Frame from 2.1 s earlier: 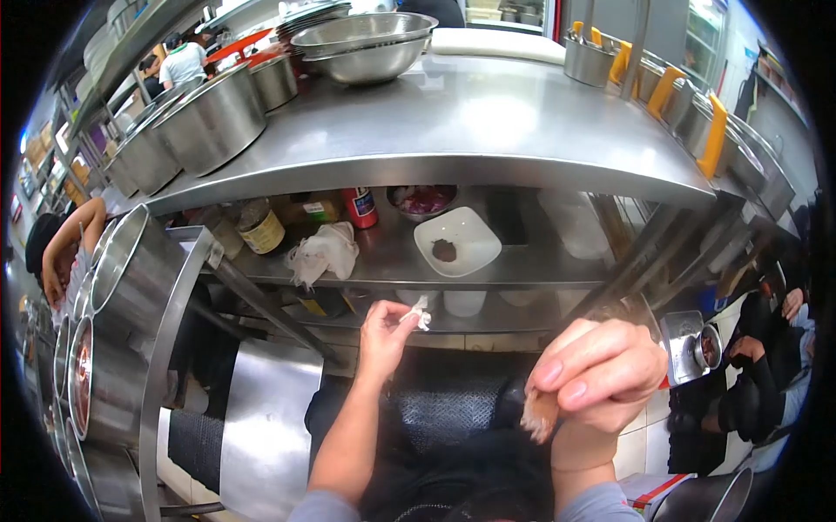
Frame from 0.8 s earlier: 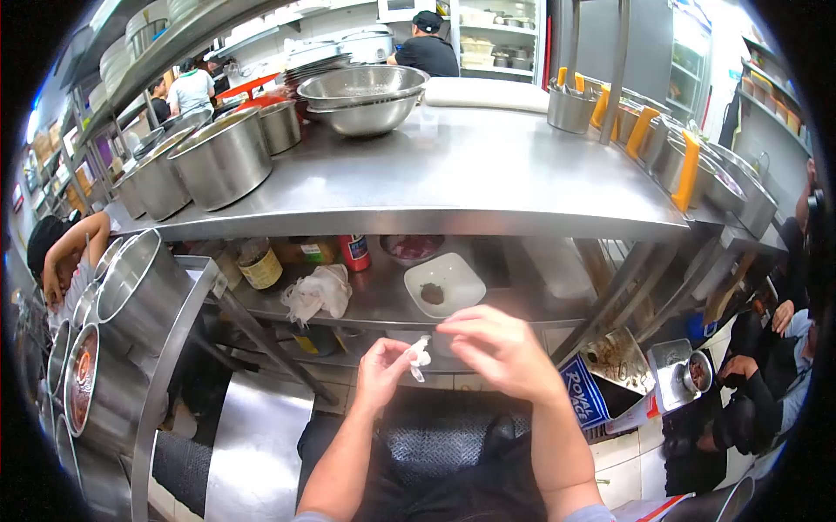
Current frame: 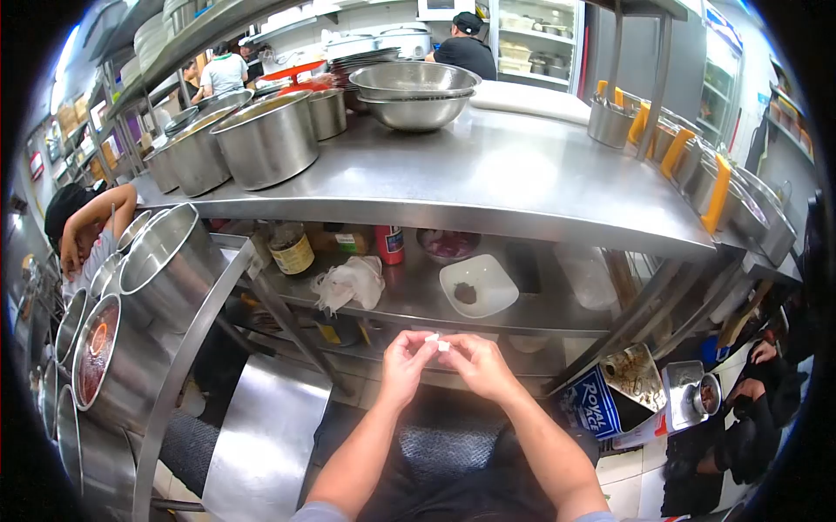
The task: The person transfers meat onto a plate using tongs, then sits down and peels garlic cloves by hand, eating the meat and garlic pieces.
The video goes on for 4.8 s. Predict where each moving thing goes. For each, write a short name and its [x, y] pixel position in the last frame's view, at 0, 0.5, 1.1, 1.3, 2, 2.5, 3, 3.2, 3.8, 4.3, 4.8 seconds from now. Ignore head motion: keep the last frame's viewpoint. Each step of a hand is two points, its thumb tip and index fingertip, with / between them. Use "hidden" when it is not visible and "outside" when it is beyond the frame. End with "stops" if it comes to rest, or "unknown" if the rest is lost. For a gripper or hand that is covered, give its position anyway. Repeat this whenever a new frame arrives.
crumpled white tissue: [438, 342] [449, 343] [445, 344] [443, 345] [434, 345] [417, 285] [425, 281] stops
left hand: [433, 344]/[431, 335] [441, 347]/[437, 342] [439, 343]/[435, 337] [438, 343]/[433, 338] [435, 344]/[423, 339] [418, 288]/[420, 280] [428, 291]/[429, 278] [419, 290]/[419, 276] [453, 343]/[447, 349] [472, 364]/[473, 337] [394, 293]/[388, 306]
right hand: [441, 350]/[443, 343] [454, 347]/[451, 342] [444, 350]/[453, 348] [448, 345]/[446, 341] [461, 348]/[455, 337] [479, 376]/[476, 364] [483, 372]/[481, 361] [485, 369]/[482, 360] [473, 348]/[476, 342] [472, 341]/[439, 331] [536, 313]/[532, 307]

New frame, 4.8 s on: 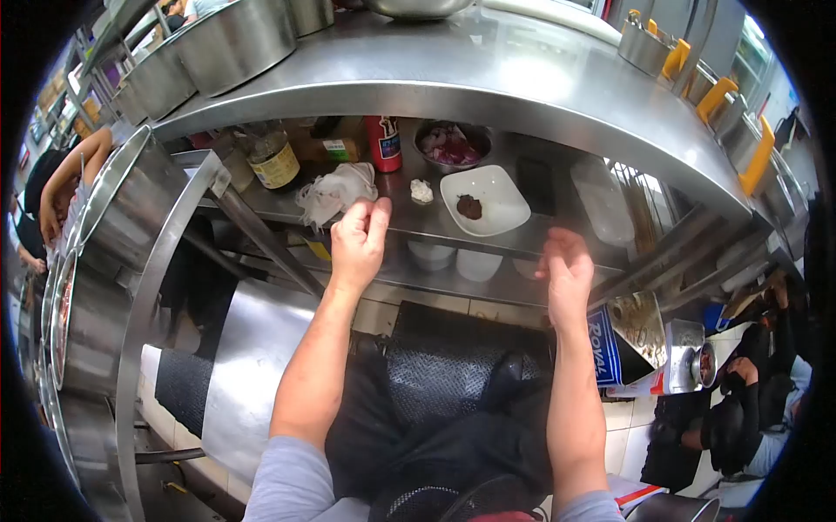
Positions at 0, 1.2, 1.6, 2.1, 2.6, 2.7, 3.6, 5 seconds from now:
dark brown piece of meat: [469, 206] [469, 206] [469, 206] [469, 206] [469, 206] [469, 206] [469, 206] [482, 195]
frayed white cloth: [337, 191] [362, 188] [352, 192] stops
left hand: [383, 203]/[376, 219] [361, 198]/[347, 167] [460, 274]/[456, 265] [520, 349]/[534, 318] [421, 228]/[431, 219] [418, 236]/[428, 221] [432, 260]/[411, 272] [456, 303]/[455, 282]
right hand: [553, 239]/[548, 232] [520, 254]/[520, 247] [511, 260]/[515, 257] [495, 295]/[463, 282] [533, 274]/[482, 284] [528, 276]/[483, 282] [498, 285]/[504, 283] [485, 197]/[484, 186]

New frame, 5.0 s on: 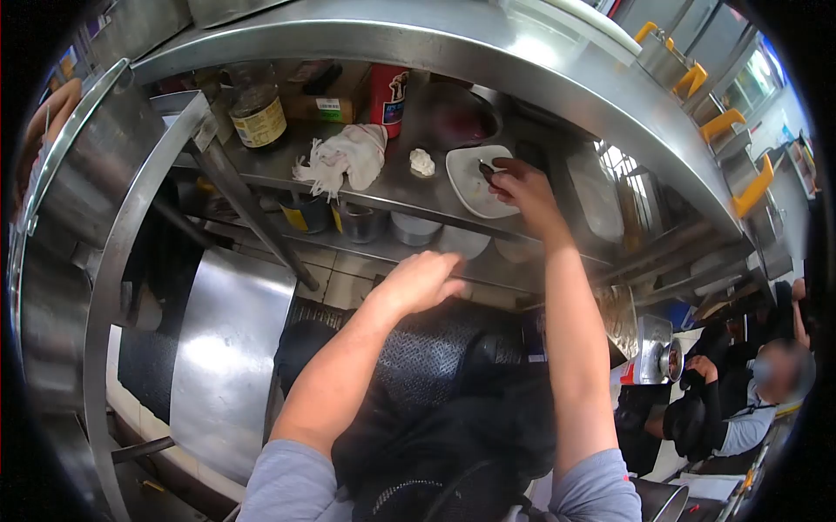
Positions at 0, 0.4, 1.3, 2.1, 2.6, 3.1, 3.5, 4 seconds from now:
dark brown piece of meat: [491, 175] [499, 195] [514, 310] [556, 469] [562, 459] [533, 470] hidden hidden
left hand: [459, 285]/[456, 262] [461, 229]/[453, 217] [497, 300]/[485, 270] [574, 465]/[595, 476] [582, 441]/[568, 443] [564, 401]/[569, 394] [564, 421]/[573, 384] [522, 475]/[510, 455]
right hand: [498, 178]/[495, 166] [518, 197]/[507, 183] [627, 301]/[588, 283] [621, 462]/[597, 447] [639, 472]/[615, 467] [582, 424]/[593, 410] [550, 229]/[555, 196] [514, 176]/[524, 153]

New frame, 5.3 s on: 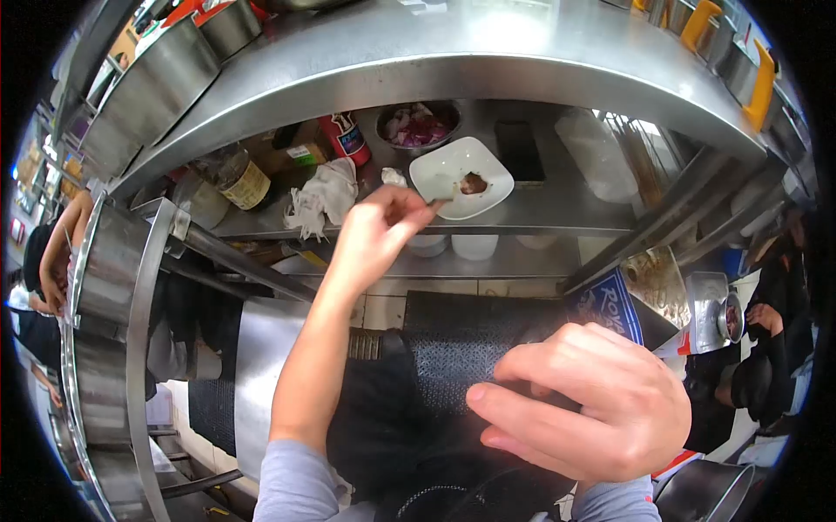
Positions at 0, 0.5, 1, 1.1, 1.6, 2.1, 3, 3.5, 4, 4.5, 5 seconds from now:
left hand: [425, 216]/[416, 211] [384, 174]/[384, 165] [275, 194]/[285, 185] [274, 195]/[284, 186] [359, 258]/[367, 244] [387, 174]/[386, 157] [351, 202]/[354, 166] [343, 200]/[346, 169] [339, 199]/[343, 168] [338, 203]/[348, 175] [340, 202]/[354, 180]
right hand: [498, 430]/[484, 393] [537, 410]/[532, 371] [484, 401]/[478, 362] [474, 397]/[467, 357] [471, 382]/[466, 343] [511, 379]/[521, 344] [623, 140]/[619, 132] [600, 127]/[599, 120] [598, 139]/[597, 136] [599, 140]/[599, 131] [583, 129]/[583, 111]

